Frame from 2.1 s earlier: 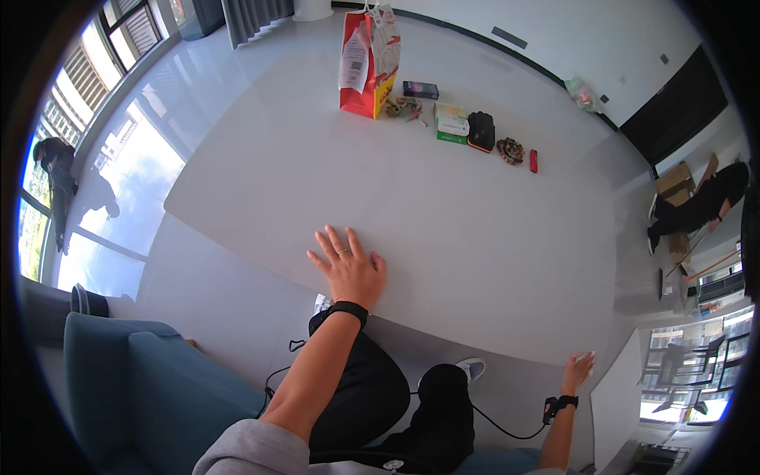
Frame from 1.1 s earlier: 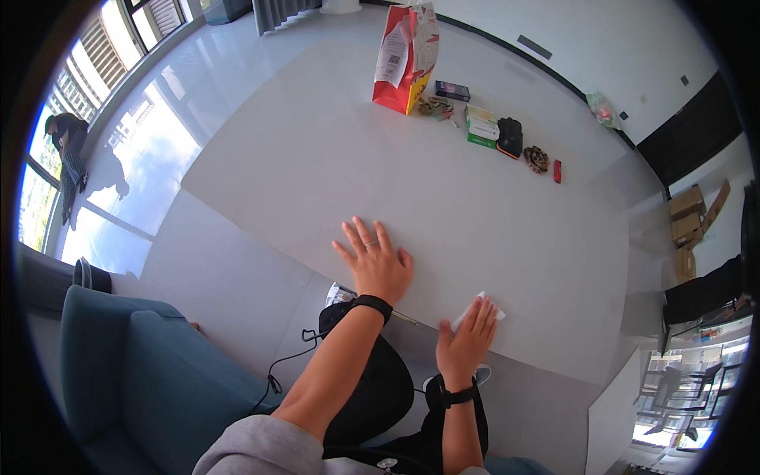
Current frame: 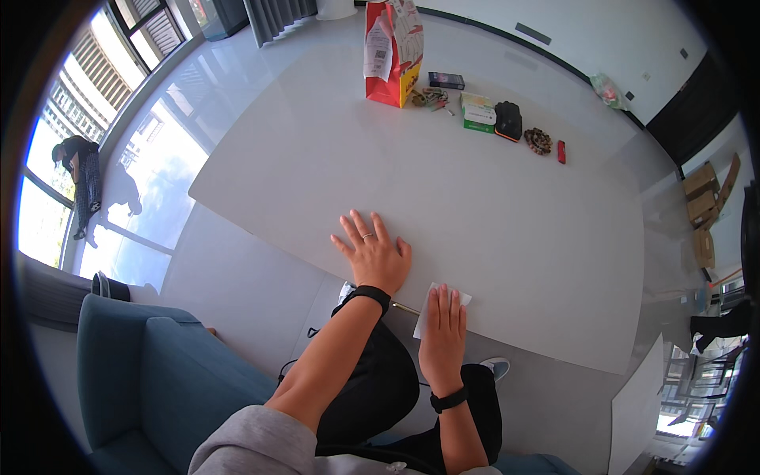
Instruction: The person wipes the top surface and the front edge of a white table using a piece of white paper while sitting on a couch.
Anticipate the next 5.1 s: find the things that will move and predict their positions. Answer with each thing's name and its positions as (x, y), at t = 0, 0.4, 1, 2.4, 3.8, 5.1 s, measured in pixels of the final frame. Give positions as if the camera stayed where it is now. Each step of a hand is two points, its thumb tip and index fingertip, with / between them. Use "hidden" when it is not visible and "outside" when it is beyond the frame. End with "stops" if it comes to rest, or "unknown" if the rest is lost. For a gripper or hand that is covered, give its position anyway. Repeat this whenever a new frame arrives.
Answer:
white paper tissue: (441, 310) (440, 310) (468, 302) (460, 281) (295, 236) (292, 243)
left hand: (395, 242)/(370, 215) (395, 242)/(370, 214) (395, 242)/(370, 215) (470, 321)/(483, 286) (319, 243)/(318, 209) (298, 247)/(299, 207)
right hand: (433, 321)/(436, 291) (444, 318)/(445, 297) (468, 310)/(495, 291) outside outside outside

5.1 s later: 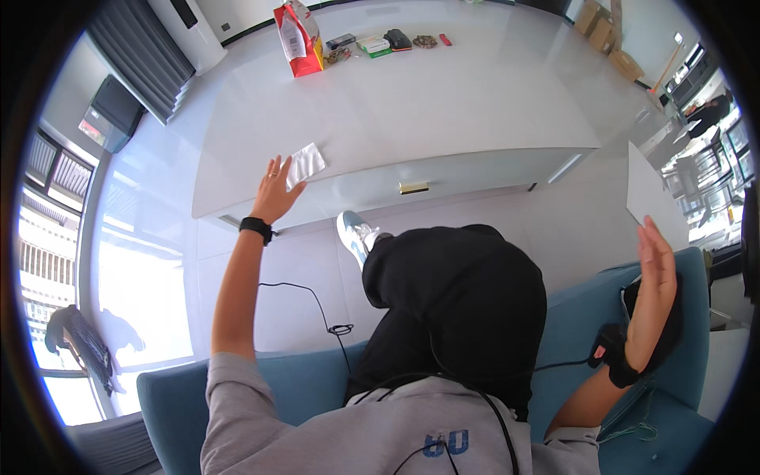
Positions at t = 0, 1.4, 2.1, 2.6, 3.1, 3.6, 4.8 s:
white paper tissue: (304, 164) (346, 156) (372, 159) (315, 163) stops
left hand: (305, 185)/(290, 159) (369, 190)/(344, 150) (361, 176)/(361, 153) (277, 163)/(277, 150) unknown
right hand: (647, 253)/(643, 230) (480, 340)/(496, 263) (483, 339)/(500, 258) (472, 332)/(492, 250) stops

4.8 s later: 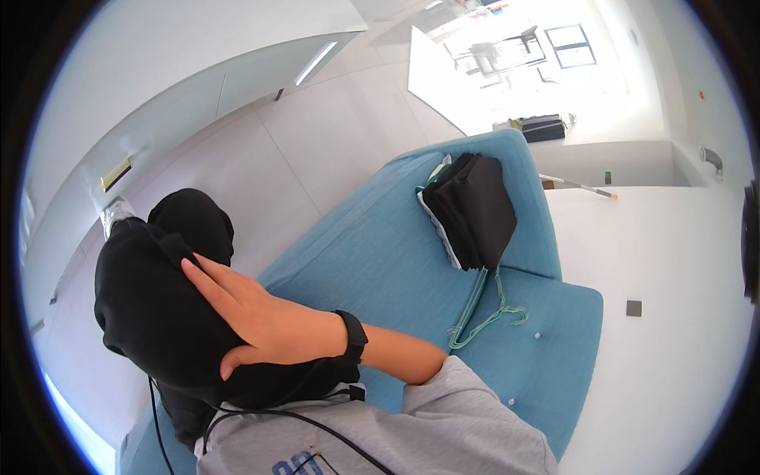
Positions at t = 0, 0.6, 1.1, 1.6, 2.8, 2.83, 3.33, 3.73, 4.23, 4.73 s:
white paper tissue: hidden hidden hidden hidden (60, 224) (62, 217) (76, 201) (72, 197) (63, 209) (95, 173)
right hand: (229, 378)/(191, 258) (231, 375)/(191, 256) (240, 365)/(212, 251) (242, 363)/(213, 249) (219, 373)/(183, 258) (220, 370)/(186, 255) (228, 369)/(194, 250) unknown

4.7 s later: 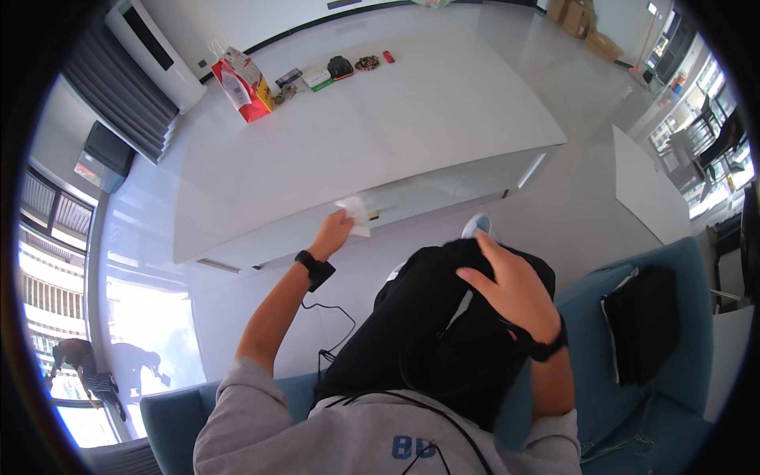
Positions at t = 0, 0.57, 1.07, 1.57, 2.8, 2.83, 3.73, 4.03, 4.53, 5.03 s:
white paper tissue: (354, 215) (448, 192) (469, 183) (477, 182) (492, 199) (490, 198) (485, 178) (479, 180) (476, 190) (472, 199)
left hand: (357, 219)/(354, 222) (405, 207)/(402, 175) (369, 210)/(367, 163) (373, 206)/(375, 164) (367, 204)/(369, 161) (366, 204)/(369, 161) (368, 207)/(368, 164) (368, 207)/(368, 164) (366, 207)/(369, 166) (361, 201)/(373, 166)
right hand: (454, 264)/(470, 233) (464, 188)/(453, 194) (486, 174)/(475, 179) (487, 180)/(489, 170) (498, 190)/(490, 189) (498, 190)/(491, 190) (517, 165)/(484, 166) (513, 171)/(477, 173) (505, 180)/(474, 180) (497, 187)/(469, 190)

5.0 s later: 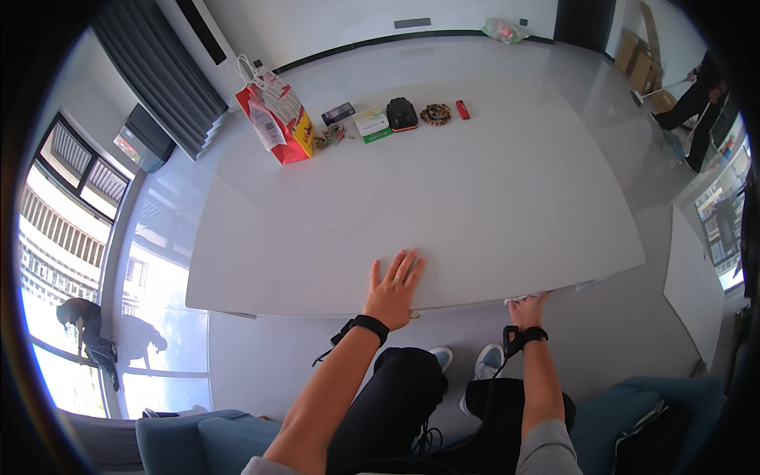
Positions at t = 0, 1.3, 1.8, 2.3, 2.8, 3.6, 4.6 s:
white paper tissue: (522, 298) (513, 300) (498, 308) (499, 307) (480, 308) (480, 311) (476, 306)
left hand: (401, 301)/(422, 262) (402, 307)/(420, 261) (397, 305)/(420, 262) (407, 311)/(419, 260) (408, 313)/(412, 258) (410, 316)/(416, 260) (413, 310)/(423, 257)
right hand: (552, 290)/(522, 285) (544, 291)/(509, 291) (530, 297)/(498, 302) (532, 297)/(487, 297) (510, 298)/(478, 290) (503, 304)/(473, 298) (490, 308)/(480, 295)

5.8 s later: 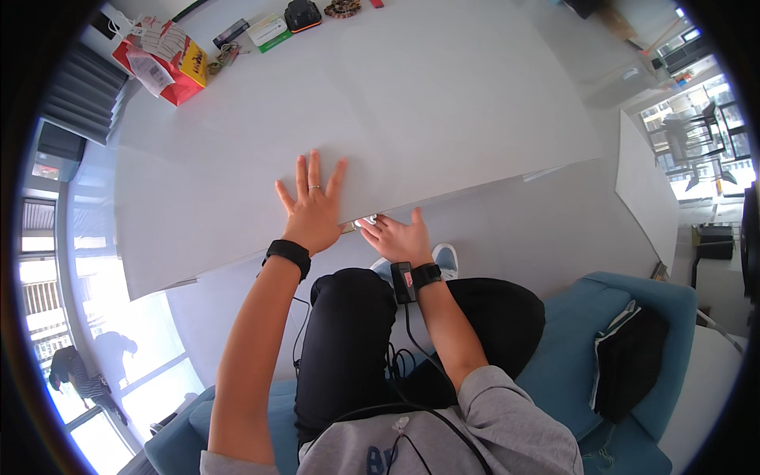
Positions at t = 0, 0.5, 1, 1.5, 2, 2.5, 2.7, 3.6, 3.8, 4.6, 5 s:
white paper tissue: (368, 221) (460, 185) (475, 183) (504, 193) (489, 180) (481, 187) (488, 187) (540, 184) (524, 193) (410, 225) (398, 253)
left hand: (336, 221)/(340, 160) (336, 222)/(336, 159) (362, 218)/(369, 158) (352, 217)/(353, 157) (322, 222)/(325, 159) unknown
right hand: (418, 202)/(366, 210) (500, 172)/(472, 168) (477, 196)/(480, 188) (479, 196)/(481, 190) (526, 168)/(496, 158) (511, 175)/(490, 171) (512, 178)/(489, 175) (555, 194)/(541, 177) (541, 209)/(527, 192) (411, 234)/(403, 227) (404, 260)/(403, 264)

